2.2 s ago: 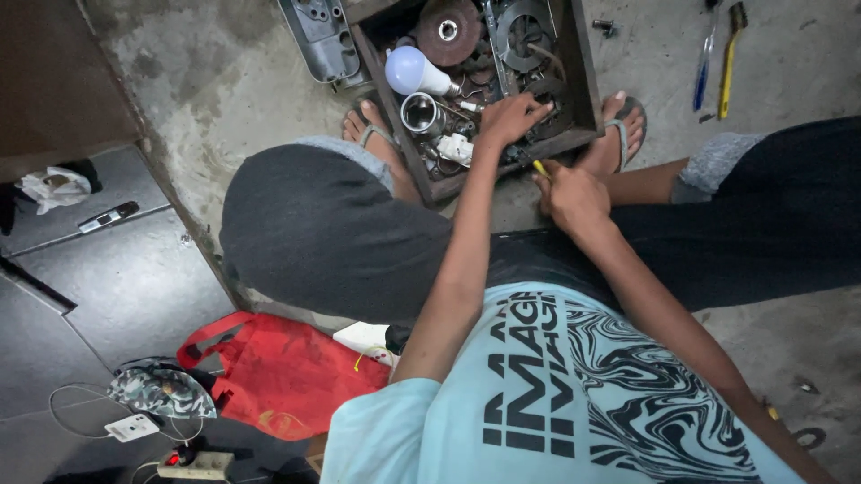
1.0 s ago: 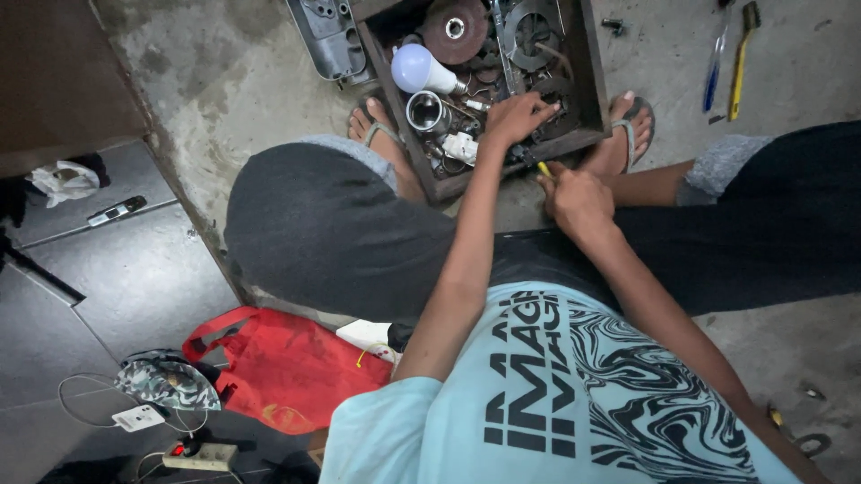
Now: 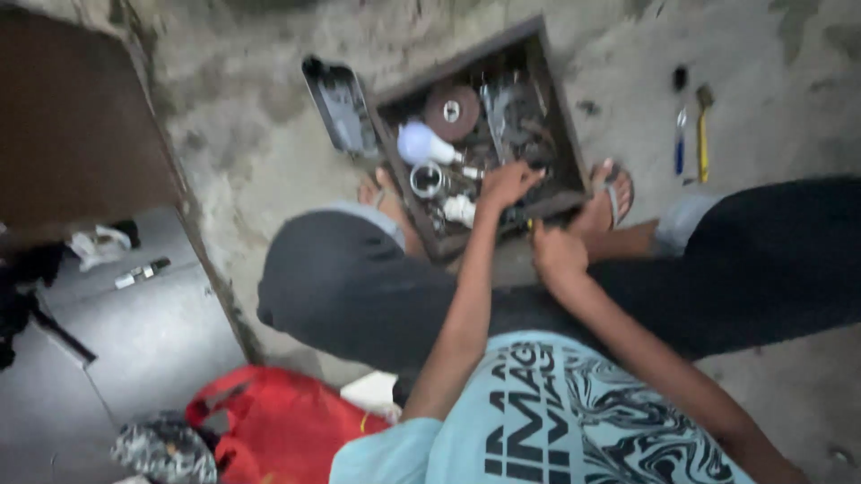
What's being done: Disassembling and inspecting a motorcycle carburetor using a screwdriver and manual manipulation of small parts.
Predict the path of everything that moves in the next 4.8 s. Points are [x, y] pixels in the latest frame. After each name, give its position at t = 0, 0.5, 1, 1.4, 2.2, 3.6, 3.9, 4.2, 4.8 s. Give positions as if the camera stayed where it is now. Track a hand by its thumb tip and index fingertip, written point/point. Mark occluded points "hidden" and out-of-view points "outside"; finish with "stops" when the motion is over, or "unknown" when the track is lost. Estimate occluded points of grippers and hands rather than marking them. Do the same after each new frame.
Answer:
yellow-handled screwdriver: [531, 225] [528, 226] [535, 227] [546, 221] [546, 222] [514, 137] [515, 133] [498, 139] [498, 139]
grey metal carburetor body: hidden hidden hidden hidden hidden [446, 235] [445, 225] [437, 213] [429, 214]
left hand: [540, 173]/[528, 186] [540, 169]/[527, 180] [542, 172]/[537, 180] [551, 175]/[546, 181] [539, 165]/[531, 170] [358, 210]/[423, 207] [358, 206]/[419, 201] [359, 195]/[419, 192] [360, 195]/[405, 196]
right hand: [539, 240]/[539, 227] [526, 234]/[541, 242] [531, 231]/[538, 231] [541, 228]/[552, 235] [545, 226]/[547, 231] [506, 162]/[526, 132] [508, 174]/[530, 140] [544, 119]/[564, 104] [584, 118]/[592, 103]

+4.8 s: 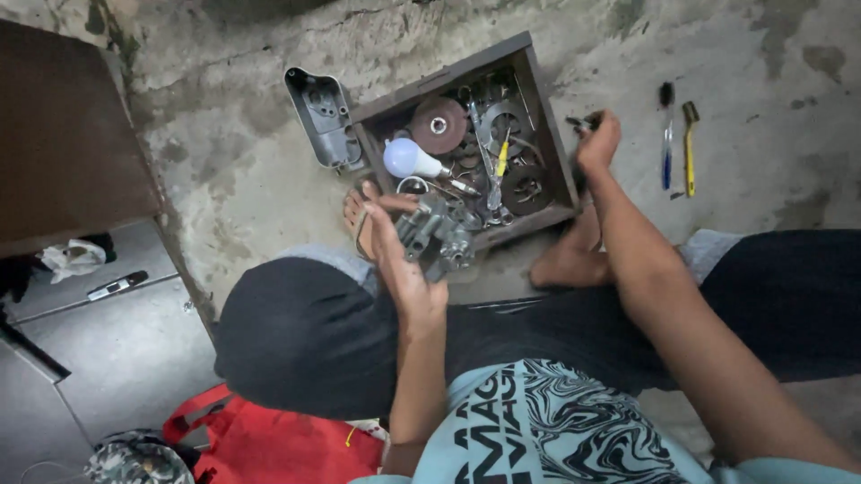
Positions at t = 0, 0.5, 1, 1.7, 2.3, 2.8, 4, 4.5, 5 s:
grey metal carburetor body: [436, 234] [427, 235] [430, 237] [428, 250] [434, 248] [428, 248] [433, 245] [498, 249] [658, 219]
small spring-loaded carburetor screw: [581, 122] [608, 38] [466, 258] [450, 274] [447, 275] [442, 270] hidden hidden hidden
left hand: [367, 212]/[412, 215] [358, 216]/[406, 215] [373, 217]/[420, 218] [370, 233]/[415, 235] [382, 233]/[423, 231] [379, 236]/[418, 232] [385, 224]/[427, 230] [414, 206]/[467, 206] [536, 259]/[573, 188]
right hand: [584, 134]/[593, 119] [616, 30]/[618, 25] [484, 247]/[492, 234] [468, 271]/[475, 260] [453, 269]/[461, 255] [451, 263]/[458, 253] [452, 270]/[443, 256] [479, 318]/[528, 219] [681, 268]/[709, 152]

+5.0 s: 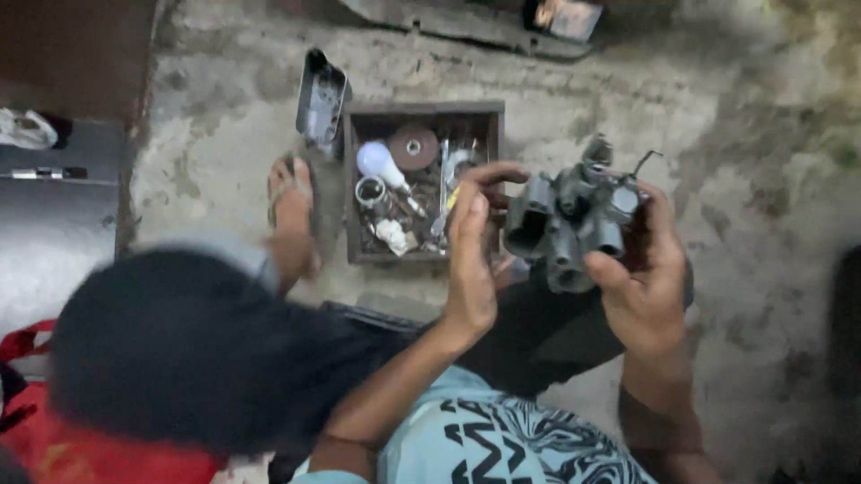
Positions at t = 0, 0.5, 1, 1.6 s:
grey metal carburetor body: [572, 219] [529, 192] [395, 169] [386, 151]
left hand: [483, 194]/[521, 164] [444, 173]/[511, 113] [332, 173]/[382, 122] [333, 126]/[394, 119]
right hand: [579, 256]/[614, 181] [533, 246]/[578, 156] [648, 130]/[665, 96] [424, 133]/[420, 156]

